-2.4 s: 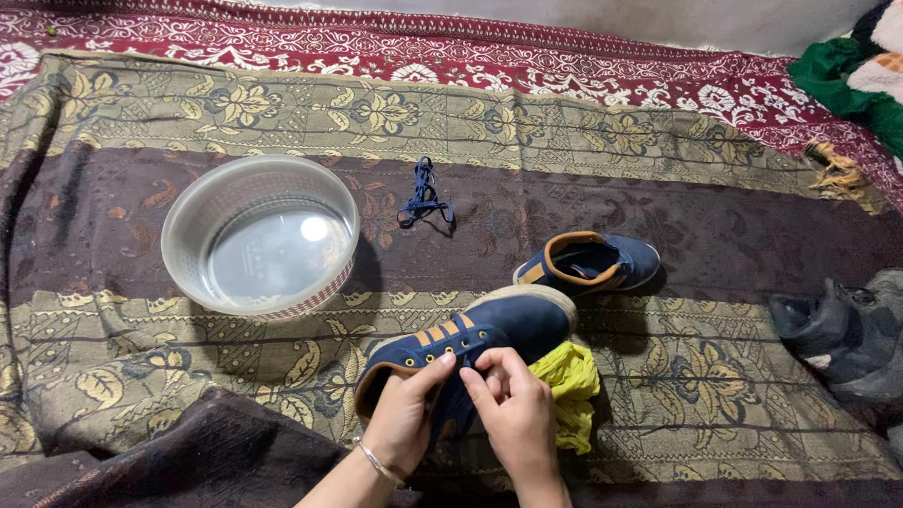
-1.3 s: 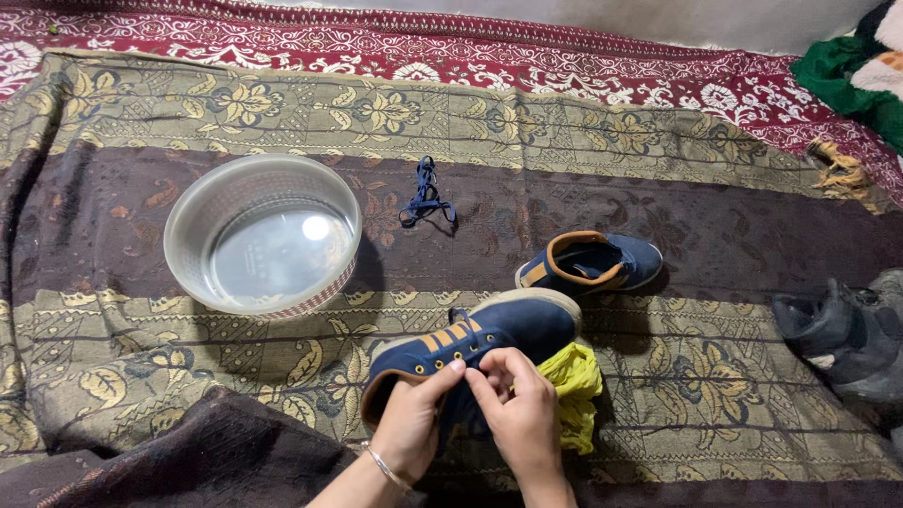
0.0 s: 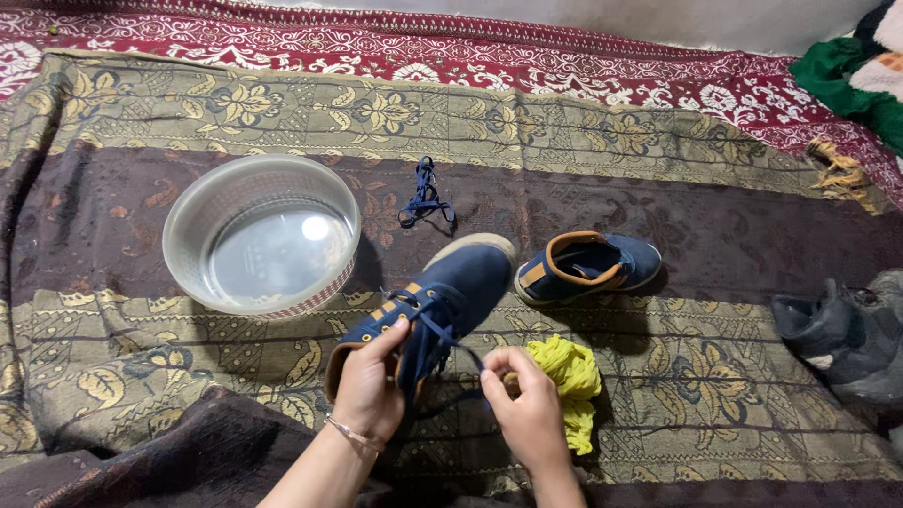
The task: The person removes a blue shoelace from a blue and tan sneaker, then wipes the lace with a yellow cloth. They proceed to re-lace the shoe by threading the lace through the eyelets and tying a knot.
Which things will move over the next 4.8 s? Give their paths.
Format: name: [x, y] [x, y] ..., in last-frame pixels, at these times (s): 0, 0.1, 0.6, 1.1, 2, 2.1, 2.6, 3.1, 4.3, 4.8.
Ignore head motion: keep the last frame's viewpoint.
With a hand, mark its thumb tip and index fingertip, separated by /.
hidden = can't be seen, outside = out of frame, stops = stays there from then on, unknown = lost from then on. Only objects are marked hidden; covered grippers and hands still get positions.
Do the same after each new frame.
blue and tan sneaker: [427, 319] [440, 327] [464, 350] [468, 351] [465, 348] [466, 348] [454, 334] [465, 346] stops
blue shoelace: [451, 353] [459, 369] [463, 370] [464, 381] [466, 368] [470, 368] [464, 374] [466, 369] [466, 377] [468, 378]
left hand: [402, 323]/[414, 318] [418, 334]/[422, 325] [451, 363]/[460, 357] [454, 363]/[464, 353] [453, 358]/[461, 352] [454, 360]/[462, 353] [442, 348]/[452, 343] [451, 358]/[460, 351] [448, 356]/[460, 353] [443, 349]/[439, 361]
right hand: [488, 374]/[490, 371] [485, 366]/[490, 355] [475, 376]/[484, 380] [473, 372]/[489, 375] [472, 378]/[480, 385] [478, 370]/[487, 378] [475, 369]/[485, 367] [472, 376]/[478, 380] [476, 374]/[486, 386] [479, 388]/[496, 398]

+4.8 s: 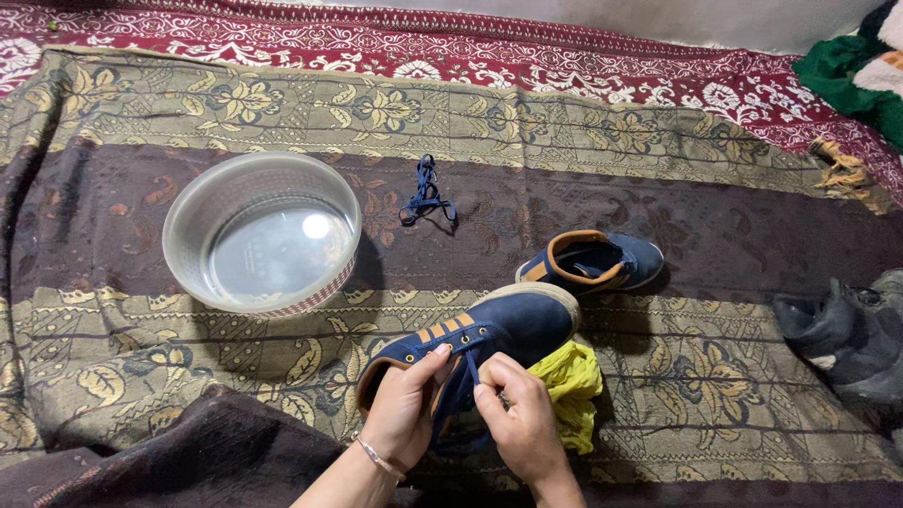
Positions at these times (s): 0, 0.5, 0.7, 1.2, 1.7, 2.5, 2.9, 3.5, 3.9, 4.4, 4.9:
blue and tan sneaker: [466, 346] [466, 344] [466, 344] [468, 347] [463, 348] [453, 355] [445, 345] [446, 317] [473, 342] [463, 332] [460, 327]
blue shoelace: [467, 377] [470, 375] [471, 375] [471, 386] [471, 384] [458, 397] [448, 383] [451, 351] [460, 371] stops
left hand: [442, 348]/[438, 360] [441, 346]/[448, 347] [439, 348]/[448, 345] [437, 351]/[452, 345] [438, 345]/[458, 346] [455, 369]/[457, 362] [438, 335]/[445, 344] [393, 312]/[413, 320] [456, 362]/[467, 356] [443, 343]/[457, 338] [437, 340]/[451, 338]
right hand: [478, 387]/[495, 396] [478, 395]/[497, 400] [477, 402]/[495, 405] [479, 417]/[497, 418] [478, 396]/[499, 406] [465, 422]/[489, 425] [450, 431]/[469, 432] [527, 349]/[554, 316] [514, 354]/[531, 318] [471, 372]/[486, 379] [472, 381]/[471, 387]

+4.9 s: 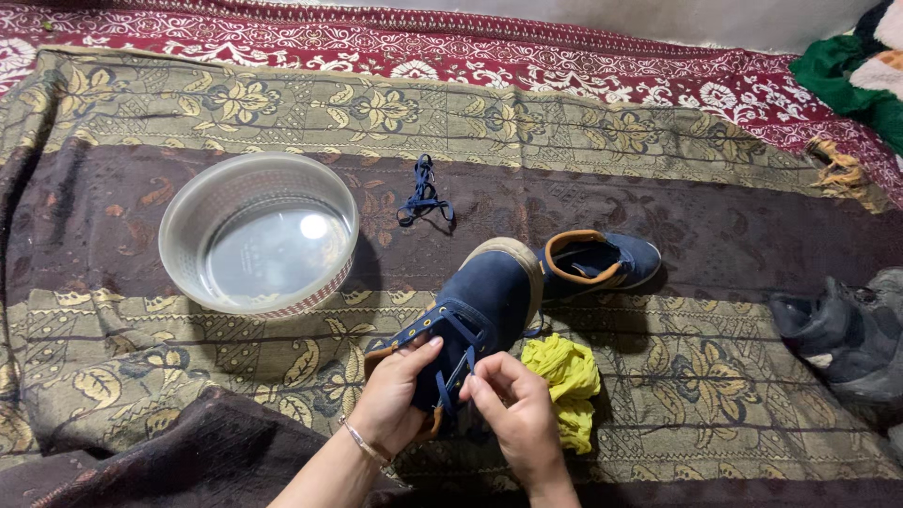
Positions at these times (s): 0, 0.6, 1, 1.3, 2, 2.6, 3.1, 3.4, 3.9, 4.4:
blue and tan sneaker: [459, 327] [477, 342] [480, 351] [478, 349] [472, 348] [463, 354] [455, 342] [452, 352] [458, 345] [451, 346]
blue shoelace: [459, 367] [473, 377] [476, 389] [476, 385] [476, 381] [477, 384] [476, 380] [483, 389] [478, 380] [475, 379]
left hand: [436, 341]/[450, 339] [458, 365]/[472, 354] [445, 347]/[477, 359] [440, 343]/[470, 353] [439, 342]/[468, 368] [442, 350]/[467, 368] [437, 337]/[461, 348] [468, 369]/[470, 364] [436, 341]/[460, 352] [436, 338]/[460, 352]
right hand: [471, 381]/[469, 388] [487, 366]/[493, 348] [490, 365]/[498, 361] [492, 370]/[492, 370] [502, 366]/[494, 369] [486, 373]/[488, 389] [491, 381]/[482, 396] [495, 359]/[484, 379] [486, 381]/[485, 399] [494, 371]/[479, 382]

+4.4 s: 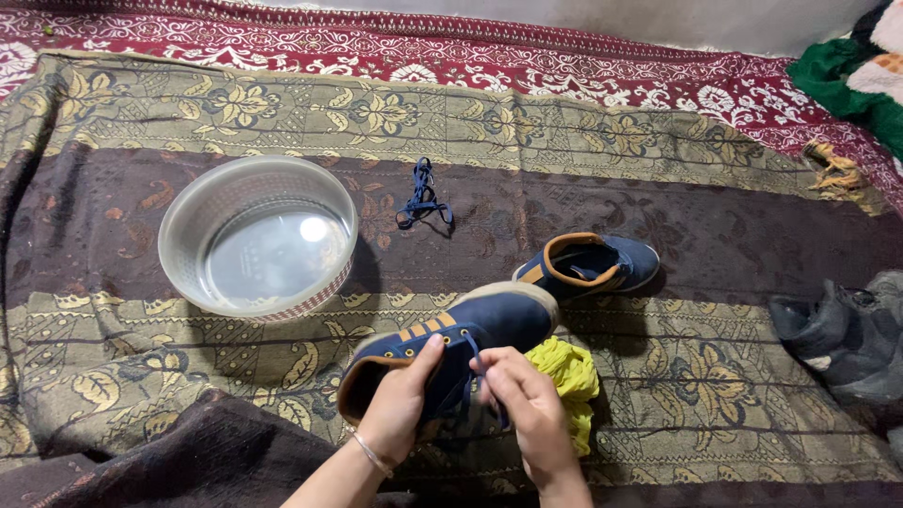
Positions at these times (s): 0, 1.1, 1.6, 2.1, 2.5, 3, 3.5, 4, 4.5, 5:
blue and tan sneaker: [449, 347] [452, 353] [449, 359] [454, 354] [444, 349] [450, 356] [443, 350] [440, 356] [449, 357] [461, 366]
blue shoelace: [473, 381] [483, 383] [478, 390] [483, 376] [480, 381] [479, 380] [475, 376] [474, 381] [475, 372] [496, 392]
left hand: [434, 340]/[458, 353] [431, 334]/[458, 352] [458, 364]/[463, 371] [423, 330]/[459, 344] [437, 343]/[455, 360] [451, 354]/[462, 366] [414, 326]/[447, 347] [462, 374]/[462, 375] [430, 336]/[455, 363] [474, 376]/[476, 390]
right hand: [492, 372]/[477, 384] [514, 382]/[517, 408] [488, 371]/[481, 394] [526, 391]/[522, 417] [508, 360]/[485, 378] [488, 368]/[481, 395] [502, 388]/[498, 418] [486, 366]/[478, 394] [497, 382]/[498, 415] [505, 372]/[491, 403]

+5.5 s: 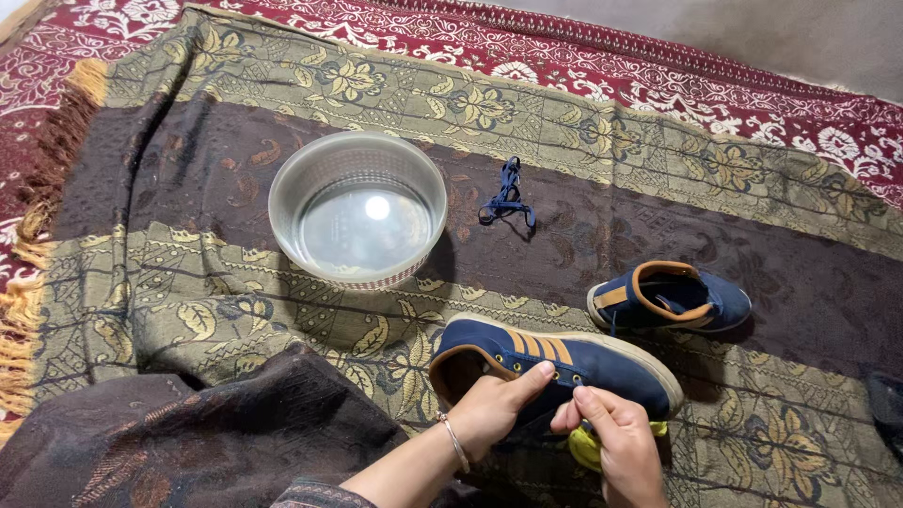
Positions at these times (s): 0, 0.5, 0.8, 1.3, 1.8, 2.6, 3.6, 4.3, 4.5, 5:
blue and tan sneaker: [552, 373] [545, 372] [543, 375] [540, 357] [520, 369] [519, 362] [512, 383] [500, 385] [493, 364] [475, 334]
blue shoelace: [573, 399] [560, 400] [564, 398] [663, 427] [574, 415] [537, 399] [562, 399] [552, 376] [524, 360] [515, 344]
left hand: [547, 367]/[552, 389] [555, 374]/[550, 409] [547, 362]/[552, 388] [530, 342]/[543, 355] [510, 336]/[535, 348] [508, 337]/[537, 355] [505, 406]/[516, 365] [491, 397]/[507, 363] [487, 387]/[499, 351] [475, 358]/[486, 330]
right hand: [583, 389]/[571, 422] [573, 390]/[569, 428] [573, 398]/[563, 438] outside [654, 393]/[632, 366] [555, 398]/[559, 392] [594, 407]/[584, 413] [562, 379]/[564, 365] [529, 374]/[540, 356] [536, 368]/[545, 363]

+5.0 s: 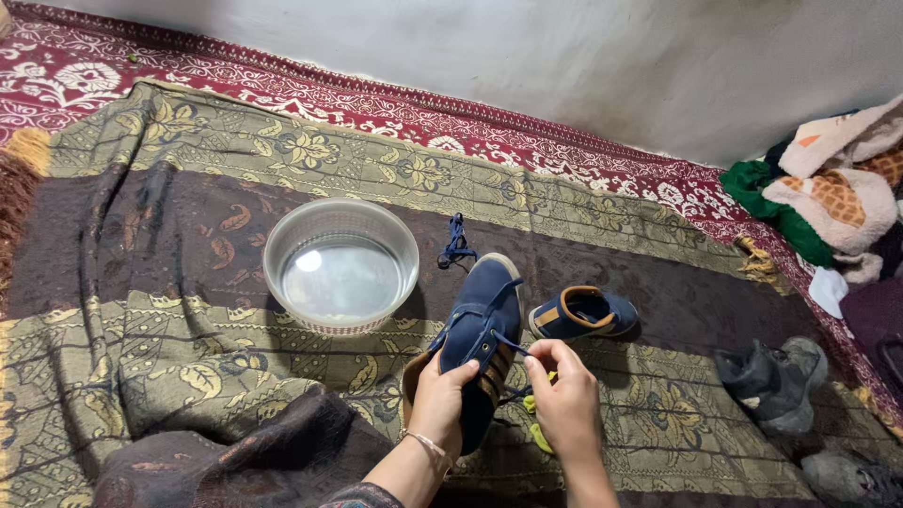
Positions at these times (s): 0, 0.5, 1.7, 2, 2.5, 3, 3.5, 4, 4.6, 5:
blue and tan sneaker: [470, 344] [473, 342] [470, 330] [468, 329] [475, 336] [485, 344] [476, 346] [489, 351] [484, 349] [479, 346]
blue shoelace: [509, 344] [502, 343] [491, 318] [491, 320] [502, 331] [534, 309] [500, 330] stops
left hand: [475, 363]/[476, 340] [479, 364]/[480, 339] [477, 349]/[475, 325] [474, 348]/[472, 326] [491, 363]/[491, 336] stops
right hand: [530, 359]/[533, 355] [509, 344]/[515, 339] [493, 337]/[506, 340] [502, 339]/[512, 339] [522, 314]/[524, 315] [640, 265]/[642, 270] [518, 326]/[513, 310] [534, 305]/[535, 306] [528, 324]/[520, 305] [532, 330]/[520, 312]

